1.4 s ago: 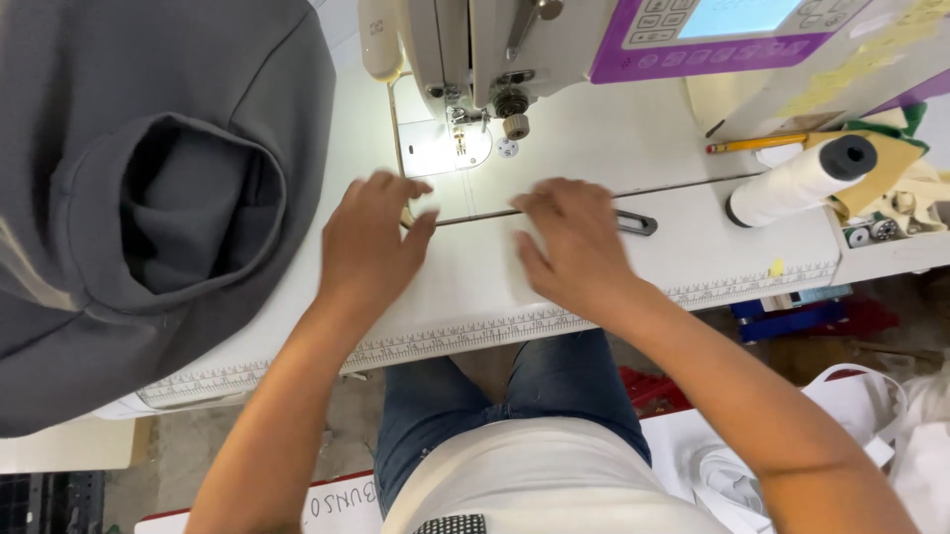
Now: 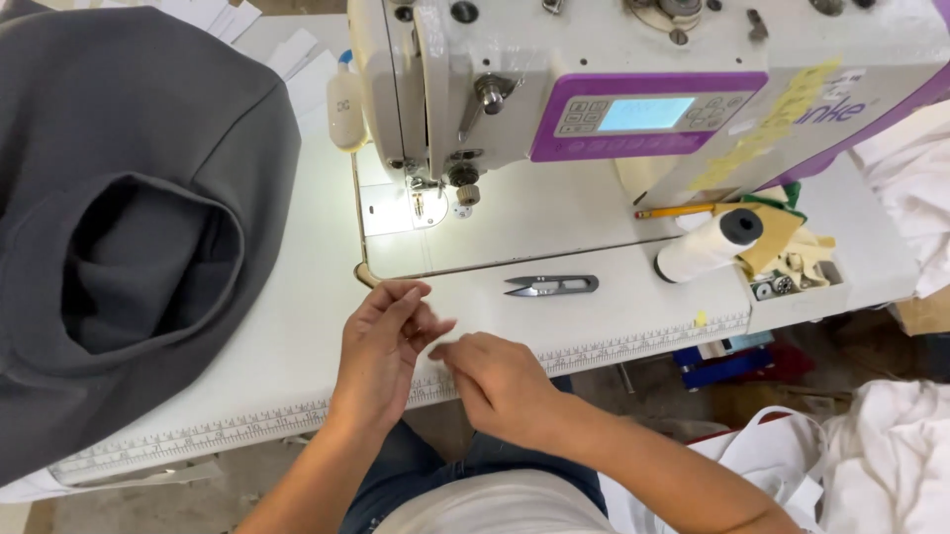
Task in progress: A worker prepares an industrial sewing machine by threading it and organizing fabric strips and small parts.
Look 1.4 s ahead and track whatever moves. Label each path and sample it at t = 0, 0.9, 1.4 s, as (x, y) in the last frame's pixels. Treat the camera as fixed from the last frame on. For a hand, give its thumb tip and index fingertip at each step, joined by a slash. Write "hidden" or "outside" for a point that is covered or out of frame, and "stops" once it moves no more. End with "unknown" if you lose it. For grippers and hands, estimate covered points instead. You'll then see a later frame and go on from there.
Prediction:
white sewing thread: (430, 319) (437, 349) (415, 311)
left hand: (416, 294)/(422, 293) (440, 480)/(442, 487) (392, 319)/(404, 299)
right hand: (459, 363)/(436, 354) (440, 280)/(419, 272) (444, 344)/(420, 345)

